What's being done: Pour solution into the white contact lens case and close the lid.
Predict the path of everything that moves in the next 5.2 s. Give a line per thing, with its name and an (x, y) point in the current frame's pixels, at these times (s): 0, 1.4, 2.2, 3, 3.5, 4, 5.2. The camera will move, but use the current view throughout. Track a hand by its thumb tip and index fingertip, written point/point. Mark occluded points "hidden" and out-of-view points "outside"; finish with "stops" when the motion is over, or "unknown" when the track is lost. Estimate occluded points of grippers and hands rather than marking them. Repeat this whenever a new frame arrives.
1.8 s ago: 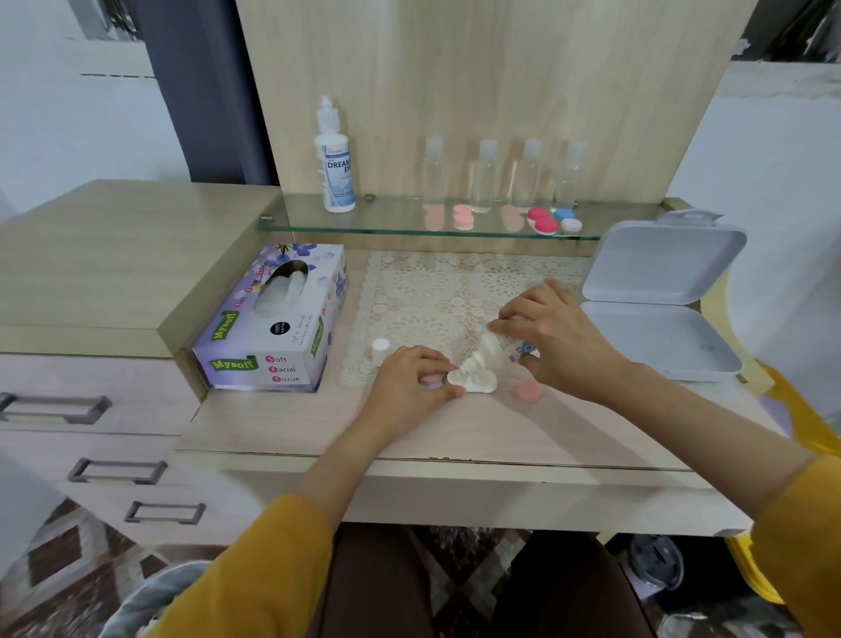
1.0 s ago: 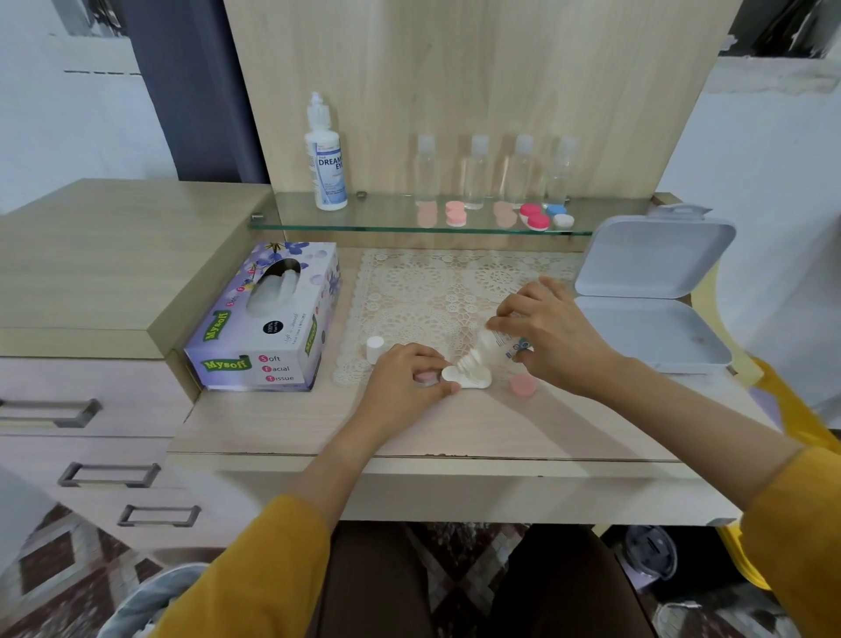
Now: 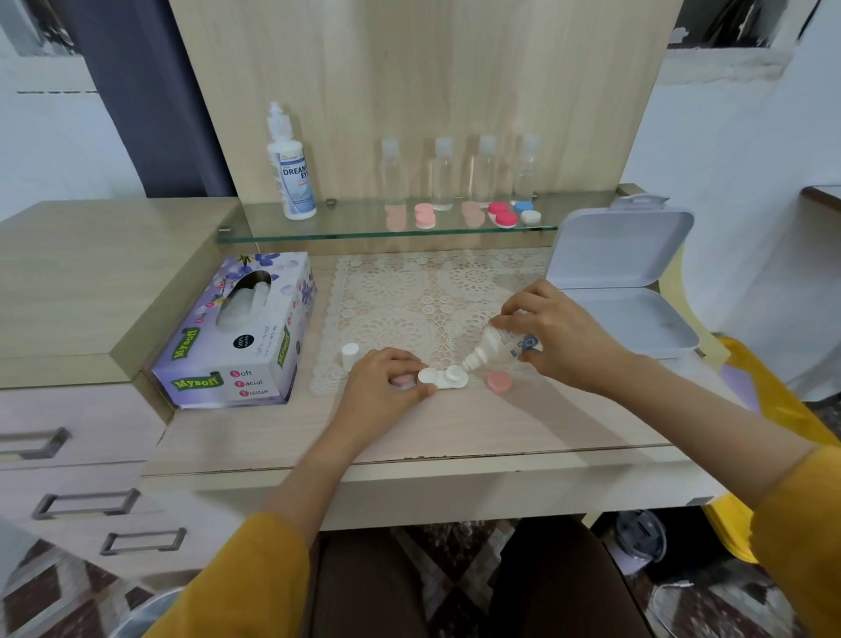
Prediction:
small white solution bottle: (505, 342) (526, 329) (525, 335) (523, 337) (524, 336) (523, 337) (525, 296)
white bottle cap: (350, 355) hidden (510, 263) (537, 286) (539, 283) (538, 285) (535, 251)
left hand: (434, 383)/(433, 367) (412, 353)/(405, 340) (515, 275)/(518, 244) (529, 294)/(559, 269) (554, 293)/(547, 275) (544, 303)/(555, 274) (366, 362)/(366, 339)
right hand: (529, 364)/(498, 327) (510, 344)/(530, 309) (510, 350)/(533, 309) (511, 349)/(534, 308) (511, 348)/(531, 307) (508, 353)/(529, 312) (509, 295)/(540, 270)

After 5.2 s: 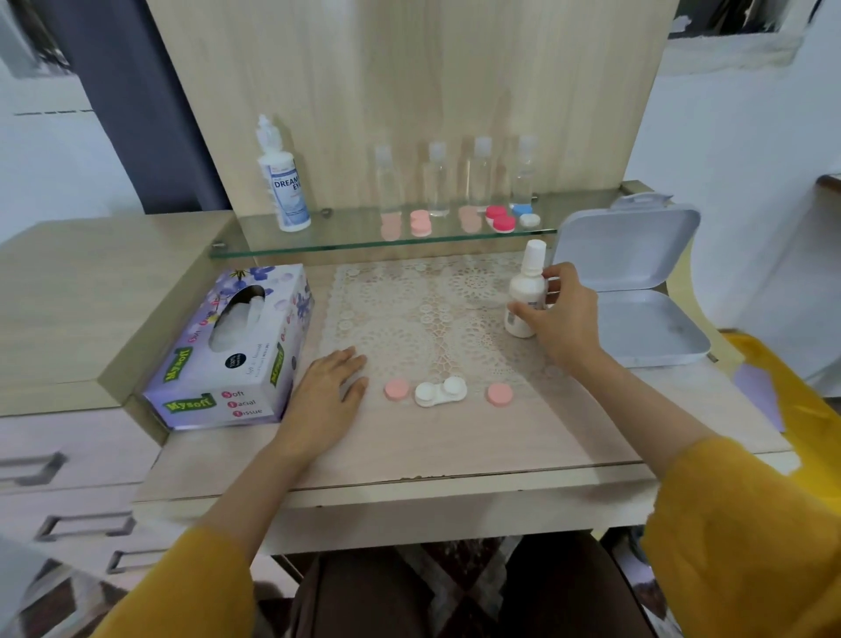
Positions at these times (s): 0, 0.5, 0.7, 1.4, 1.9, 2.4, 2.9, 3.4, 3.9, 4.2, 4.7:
pink lens case lid: (397, 389) (397, 389) (393, 392) (422, 390) (424, 391) (424, 394) stops
pink lens case lid: (499, 393) hidden hidden hidden hidden hidden (499, 393) (465, 379) (452, 395) stops
left hand: (363, 376)/(364, 352) (393, 397)/(405, 357) (396, 398)/(404, 370) (438, 394)/(435, 373) (440, 400)/(424, 385) (423, 402)/(434, 386) (430, 404)/(427, 371) (430, 402)/(432, 377) (430, 405)/(432, 381) stops
right hand: (508, 303)/(540, 276) (463, 372)/(468, 343) (443, 393)/(445, 362) (438, 395)/(437, 375) (438, 398)/(439, 375) (435, 400)/(436, 380) (474, 407)/(477, 370) (470, 381)/(453, 370) (446, 399)/(457, 391) (457, 396)/(449, 397) (444, 396)/(453, 393)

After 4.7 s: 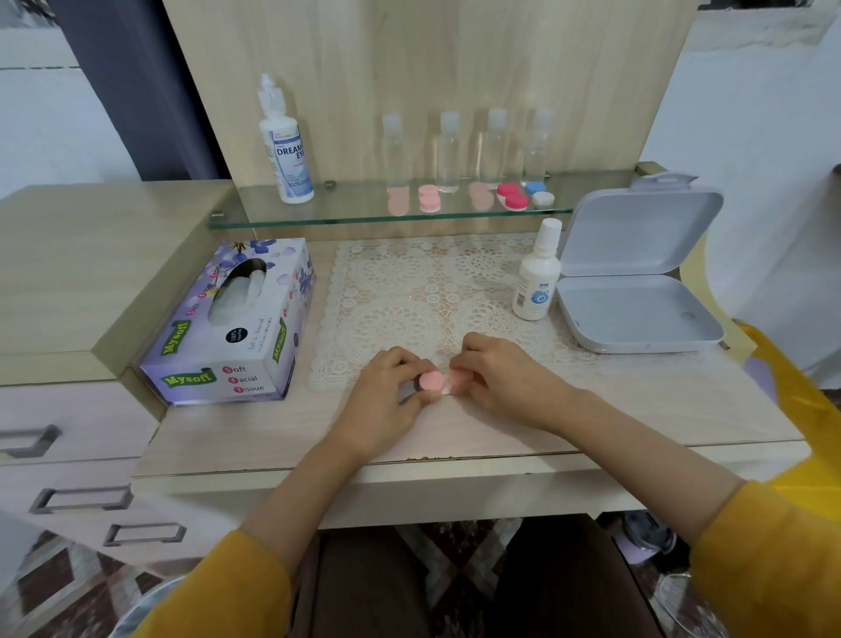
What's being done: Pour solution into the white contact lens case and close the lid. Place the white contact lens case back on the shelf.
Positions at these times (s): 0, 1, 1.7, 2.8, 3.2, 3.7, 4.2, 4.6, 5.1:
white contact lens case: (445, 387) (444, 315) (455, 195) hidden hidden (455, 204) stops
pink lens case lid: (431, 380) (440, 320) (454, 189) hidden hidden (456, 201) stops
pink lens case lid: (460, 379) (446, 299) (457, 182) hidden hidden (454, 190) stops
transparent contact lens case: (481, 200) (481, 200) (481, 200) (485, 200) (484, 199) (459, 327) (455, 376) (453, 383) (452, 387)
translucent peach lens case lid: (482, 201) (482, 201) (482, 201) (486, 202) (487, 202) (458, 330) (442, 377) stops
translucent peach lens case lid: (478, 189) (478, 189) (478, 189) hidden hidden (461, 313) (468, 370) (469, 377) (468, 377)
left hand: (439, 387)/(440, 367) (450, 323)/(442, 312) (461, 198)/(448, 199) (497, 193)/(495, 183) (491, 193)/(493, 180) (473, 331)/(468, 319) (444, 383)/(456, 362) (442, 387)/(454, 361) (459, 394)/(443, 360)
right hand: (451, 377)/(459, 375) (511, 394)/(506, 339) (509, 380)/(506, 354) (505, 387)/(506, 351) (506, 387)/(506, 350) (511, 386)/(505, 341) (474, 366)/(457, 329) (460, 385)/(456, 367) (462, 386)/(453, 370)

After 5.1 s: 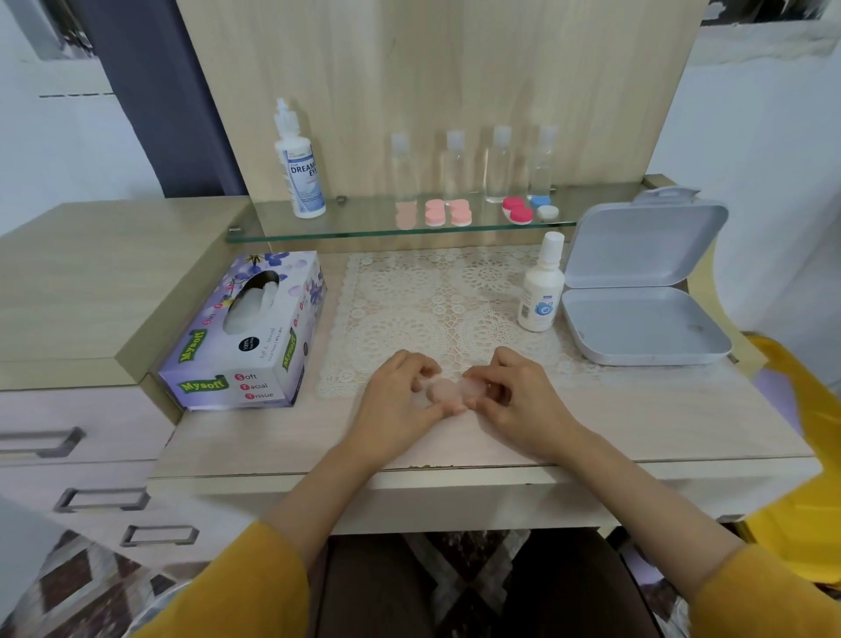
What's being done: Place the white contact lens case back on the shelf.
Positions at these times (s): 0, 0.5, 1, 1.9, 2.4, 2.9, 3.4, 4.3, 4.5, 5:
transparent contact lens case: (456, 396) (458, 394) (459, 392) (454, 394) (454, 395) (452, 396) (451, 395) (457, 391) (456, 391) (533, 362)
translucent peach lens case lid: (443, 391) (444, 390) (430, 375) (411, 398) stops
translucent peach lens case lid: (472, 387) (473, 386) (472, 387) (472, 389) (471, 391) (471, 392) (470, 390) (501, 389) stops
left hand: (462, 403)/(447, 370) (456, 403)/(459, 366) (453, 390)/(439, 366) (457, 403)/(452, 379) (462, 402)/(455, 381) (460, 403)/(453, 380) (459, 400)/(452, 377) (456, 398)/(449, 375) (454, 400)/(448, 370) (471, 377)/(457, 351)
right hand: (465, 395)/(456, 380) (464, 394)/(457, 378) (462, 395)/(457, 377) (457, 400)/(468, 385) (460, 401)/(472, 379) (463, 389)/(474, 386) (479, 382)/(459, 383) (462, 398)/(464, 368) (462, 398)/(464, 378) (536, 364)/(545, 351)

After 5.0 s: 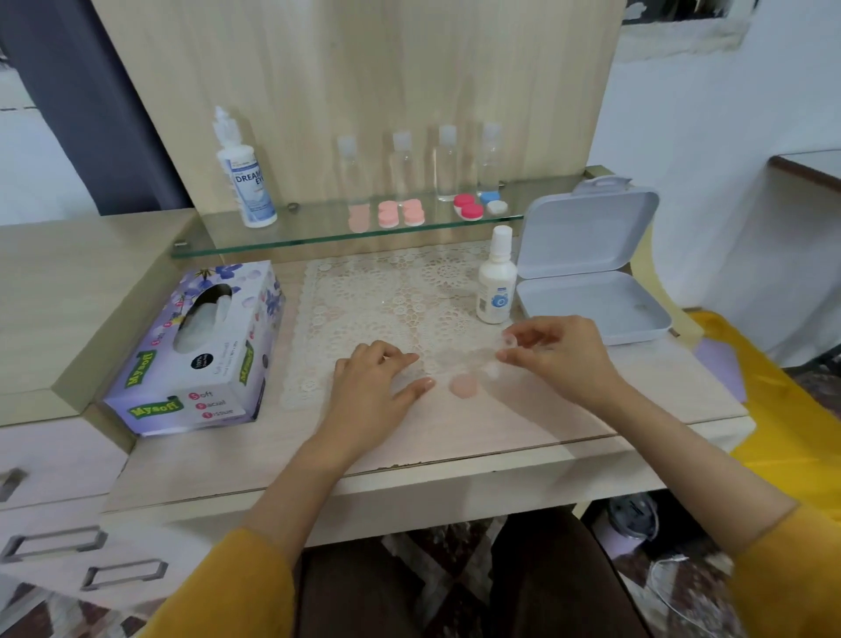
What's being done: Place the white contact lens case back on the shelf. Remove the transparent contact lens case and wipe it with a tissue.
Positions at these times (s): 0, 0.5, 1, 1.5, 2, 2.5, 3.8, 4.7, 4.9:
transparent contact lens case: (493, 353) (602, 300) (595, 298) (597, 301) (513, 314) (413, 380) stops
white tissue: (206, 322) (206, 322) (206, 322) (206, 322) (206, 322) (206, 322) (214, 313) (331, 352) (367, 379)
left hand: (435, 373)/(420, 349) (489, 381)/(472, 340) (488, 380)/(472, 342) (489, 380)/(472, 339) (418, 343)/(415, 327) (349, 374)/(345, 345) (209, 321)/(213, 320) (345, 310)/(348, 307) (380, 335)/(383, 334)
right hand: (496, 354)/(503, 342) (603, 302)/(605, 287) (613, 317)/(595, 289) (619, 317)/(600, 289) (513, 318)/(524, 301) (424, 383)/(423, 362) (419, 395)/(425, 351) (399, 350)/(403, 321) (367, 366)/(377, 337)

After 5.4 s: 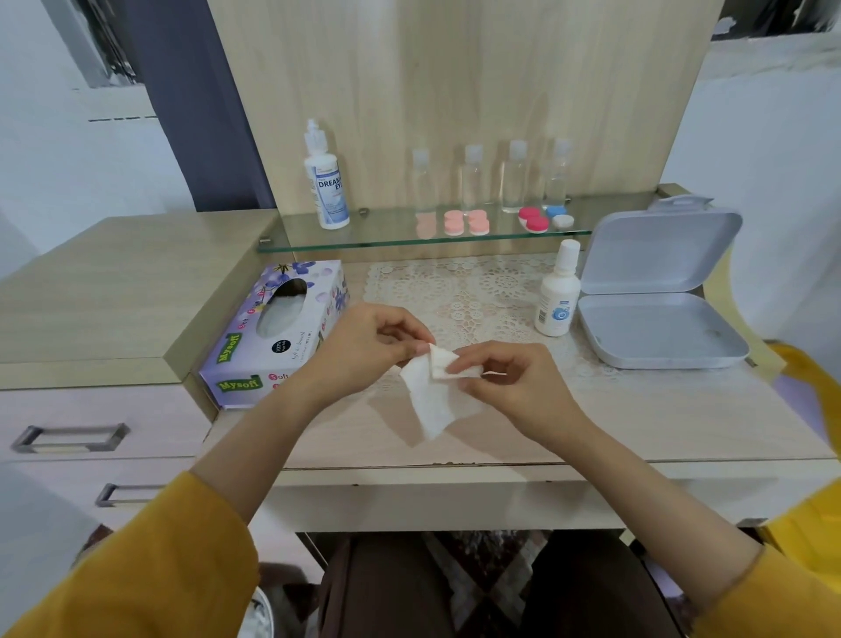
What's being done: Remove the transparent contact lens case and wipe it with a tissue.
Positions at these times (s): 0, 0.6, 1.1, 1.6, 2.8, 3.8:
white tissue: (439, 389) (443, 397) (451, 402) (412, 373) (453, 387) (446, 390)
left hand: (424, 347)/(434, 344) (445, 372)/(442, 366) (449, 395)/(451, 357) (415, 360)/(418, 359) (465, 398)/(469, 387) (447, 393)/(458, 386)
right hand: (460, 382)/(449, 372) (452, 361)/(463, 360) (456, 389)/(461, 359) (483, 369)/(478, 357) (479, 390)/(476, 374) (480, 393)/(473, 375)

